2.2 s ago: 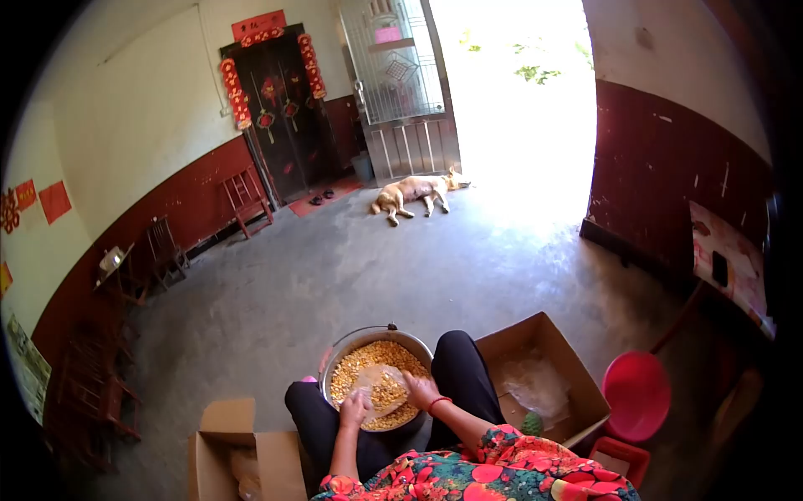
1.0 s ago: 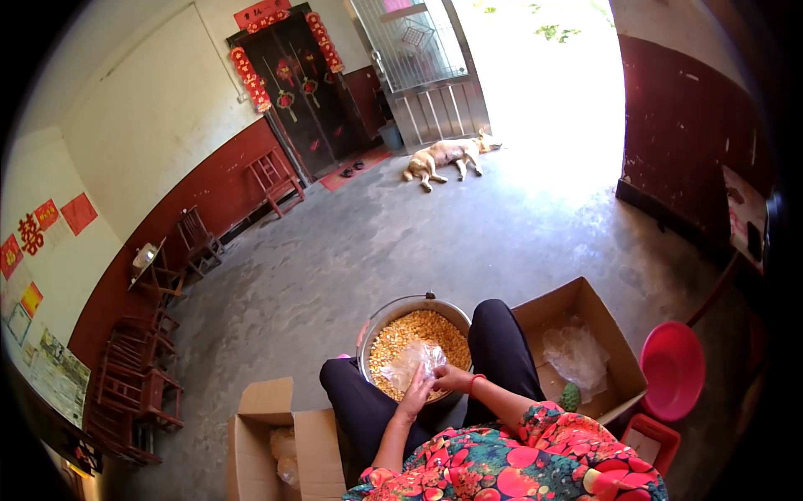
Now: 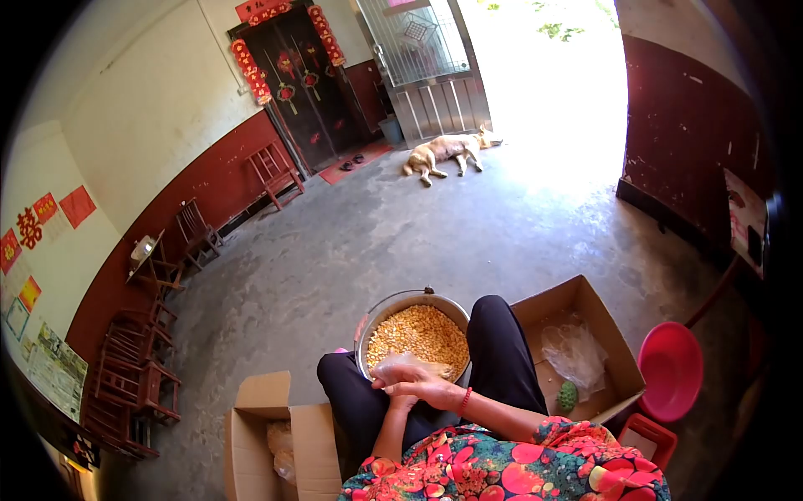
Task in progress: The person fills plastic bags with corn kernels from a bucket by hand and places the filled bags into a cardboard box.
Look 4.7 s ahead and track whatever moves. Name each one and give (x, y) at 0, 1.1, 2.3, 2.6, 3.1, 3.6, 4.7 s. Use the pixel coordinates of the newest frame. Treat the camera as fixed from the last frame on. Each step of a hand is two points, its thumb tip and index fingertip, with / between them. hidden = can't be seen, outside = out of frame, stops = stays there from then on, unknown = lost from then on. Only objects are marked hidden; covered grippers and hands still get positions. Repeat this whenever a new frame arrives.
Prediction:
knotted clear plastic bag of corn: (419, 371) (425, 376) (427, 393) (412, 382) (265, 433) (277, 479) hidden
left hand: (433, 385)/(416, 363) (402, 363)/(415, 363) (412, 371)/(417, 369) (377, 366)/(393, 365) (234, 421)/(246, 416) (276, 458)/(283, 458) (308, 485)/(309, 482)
right hand: (390, 389)/(376, 376) (388, 400)/(383, 392) (427, 372)/(421, 369) (432, 360)/(426, 364) (427, 372)/(423, 380) (422, 379)/(421, 384) (427, 384)/(421, 384)

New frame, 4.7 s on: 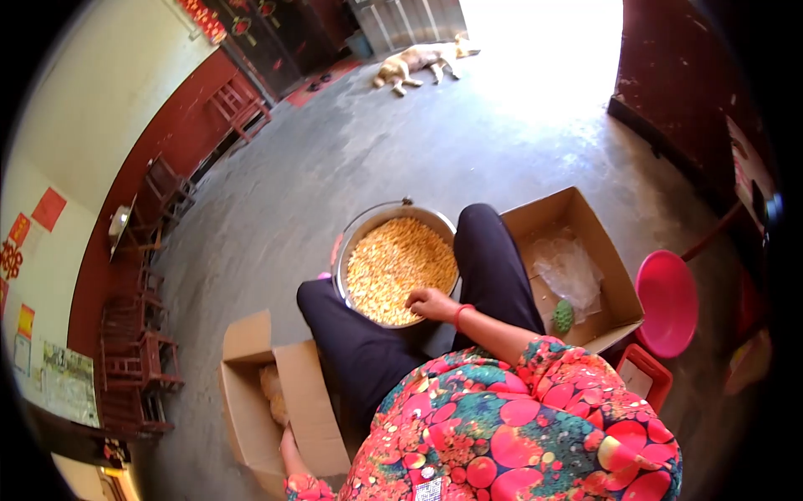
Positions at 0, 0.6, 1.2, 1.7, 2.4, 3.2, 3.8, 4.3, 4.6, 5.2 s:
open clear plastic bag: hidden hidden hidden hidden hidden hidden hidden (555, 269) (546, 262) (410, 239)
left hand: (308, 430)/(309, 425) (266, 323)/(268, 315) (408, 305)/(415, 304) (420, 314)/(421, 312) (420, 313)/(422, 314) (422, 314)/(423, 314) (422, 314)/(424, 314) (420, 314)/(422, 316) (419, 314)/(420, 313) (360, 278)/(358, 267)
right hand: (413, 307)/(407, 307) (412, 308)/(409, 308) (415, 321)/(416, 321) (536, 222)/(532, 219) (571, 304)/(574, 300) (582, 306)/(596, 305) (535, 325)/(530, 325) (548, 289)/(552, 283) (534, 281)/(536, 277) (433, 304)/(414, 284)

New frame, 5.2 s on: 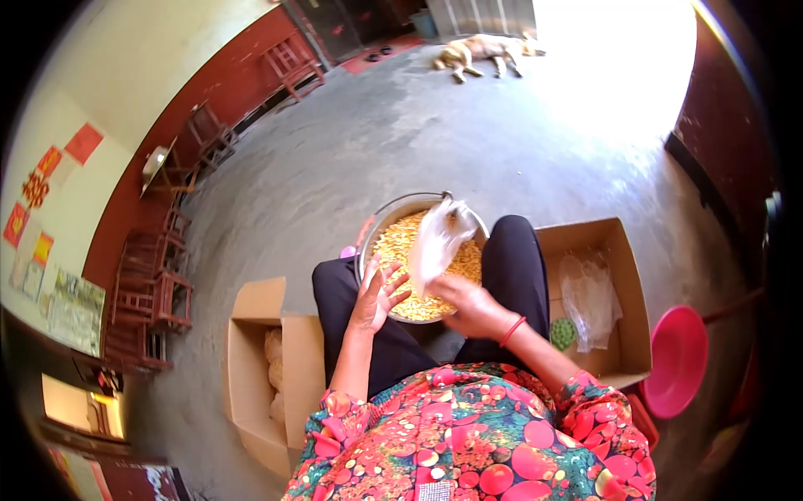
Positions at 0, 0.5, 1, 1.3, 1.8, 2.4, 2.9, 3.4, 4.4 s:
open clear plastic bag: (439, 242) (418, 296) (402, 279) (407, 280) (410, 287) (425, 277) (416, 285) (421, 283) (431, 292)
left hand: (380, 272)/(381, 257) (414, 301)/(416, 297) (412, 295)/(404, 289) (392, 285)/(354, 264) (354, 283)/(357, 283) (389, 302)/(383, 279) (372, 285)/(386, 292) (398, 295)/(403, 296) (402, 294)/(399, 290)
right hand: (447, 314)/(433, 290) (435, 339)/(430, 327) (425, 279)/(422, 279) (443, 279)/(443, 281) (472, 258)/(468, 255) (486, 261)/(481, 254) (471, 257)/(462, 259) (422, 293)/(420, 273) (407, 418)/(414, 410)

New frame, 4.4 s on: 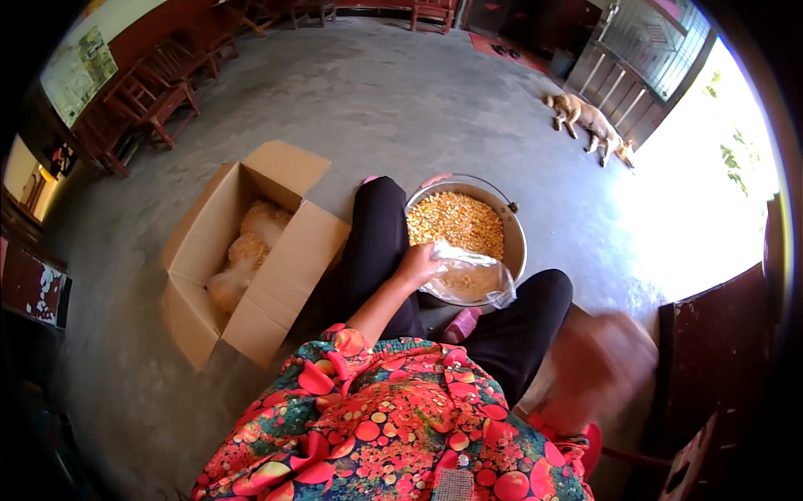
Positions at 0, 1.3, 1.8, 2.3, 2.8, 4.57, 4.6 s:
open clear plastic bag: (468, 277) (460, 254) (466, 248) (460, 254) (467, 243) (465, 250) (465, 250)
left hand: (442, 260)/(439, 254) (427, 216)/(436, 225) (444, 241)/(445, 227) (447, 225)/(447, 233) (434, 236)/(420, 209) (432, 249)/(441, 228) (432, 250)/(440, 228)
right hand: (583, 394)/(569, 389) (646, 390)/(625, 375) (437, 276)/(438, 267) (425, 280)/(428, 276) (458, 282)/(459, 286) (458, 277)/(453, 277) (460, 271)/(456, 275)

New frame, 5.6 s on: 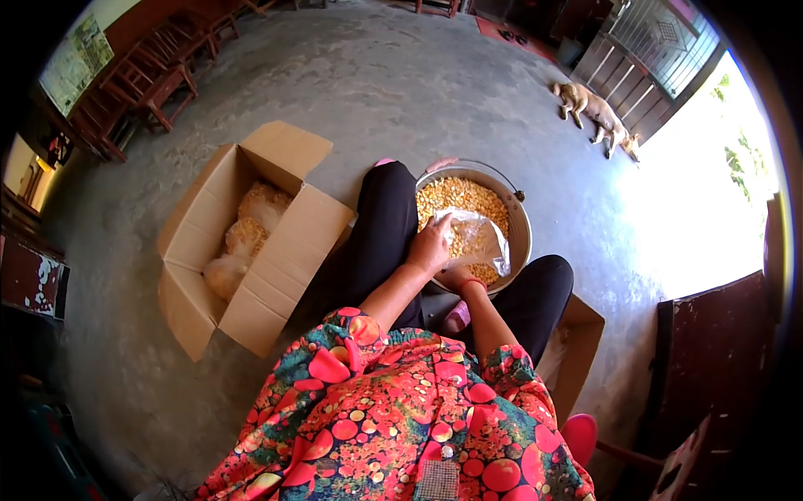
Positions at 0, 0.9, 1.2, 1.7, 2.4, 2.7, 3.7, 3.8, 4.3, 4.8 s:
left hand: (442, 238)/(450, 214) (437, 242)/(438, 208) (440, 239)/(444, 207) (441, 250)/(448, 247) (439, 234)/(442, 219) (438, 233)/(440, 213) (440, 240)/(446, 218) (439, 239)/(445, 219) (441, 238)/(451, 222) (441, 244)/(447, 228)
right hand: (434, 274)/(438, 271) (466, 228)/(459, 227) (457, 283)/(461, 281) (427, 271)/(431, 267) (461, 233)/(458, 223) (451, 245)/(440, 247) (515, 246)/(506, 245) (489, 253)/(485, 262) (427, 272)/(425, 267) (466, 276)/(457, 266)

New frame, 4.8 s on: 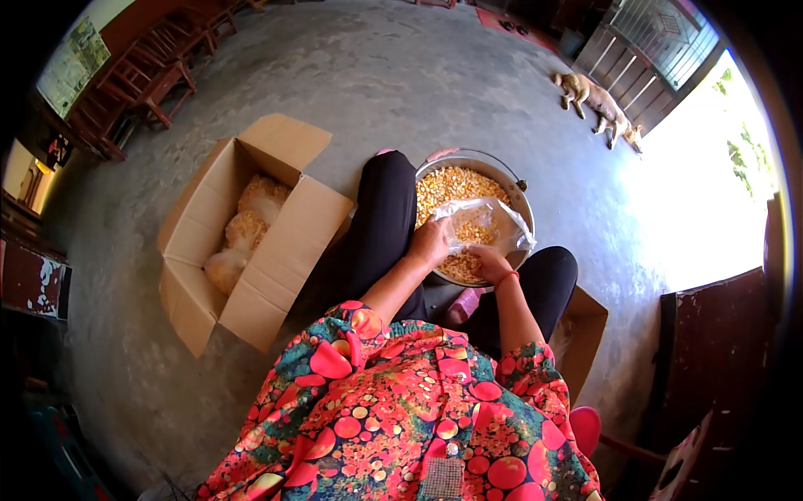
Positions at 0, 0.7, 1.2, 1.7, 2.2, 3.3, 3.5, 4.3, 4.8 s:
right hand: (469, 267)/(459, 256) (470, 249)/(468, 256) (433, 261)/(432, 253) (474, 241)/(469, 247) (466, 250)/(463, 257) (467, 250)/(461, 251) (488, 226)/(482, 226) (476, 266)/(481, 262) (457, 266)/(463, 265)

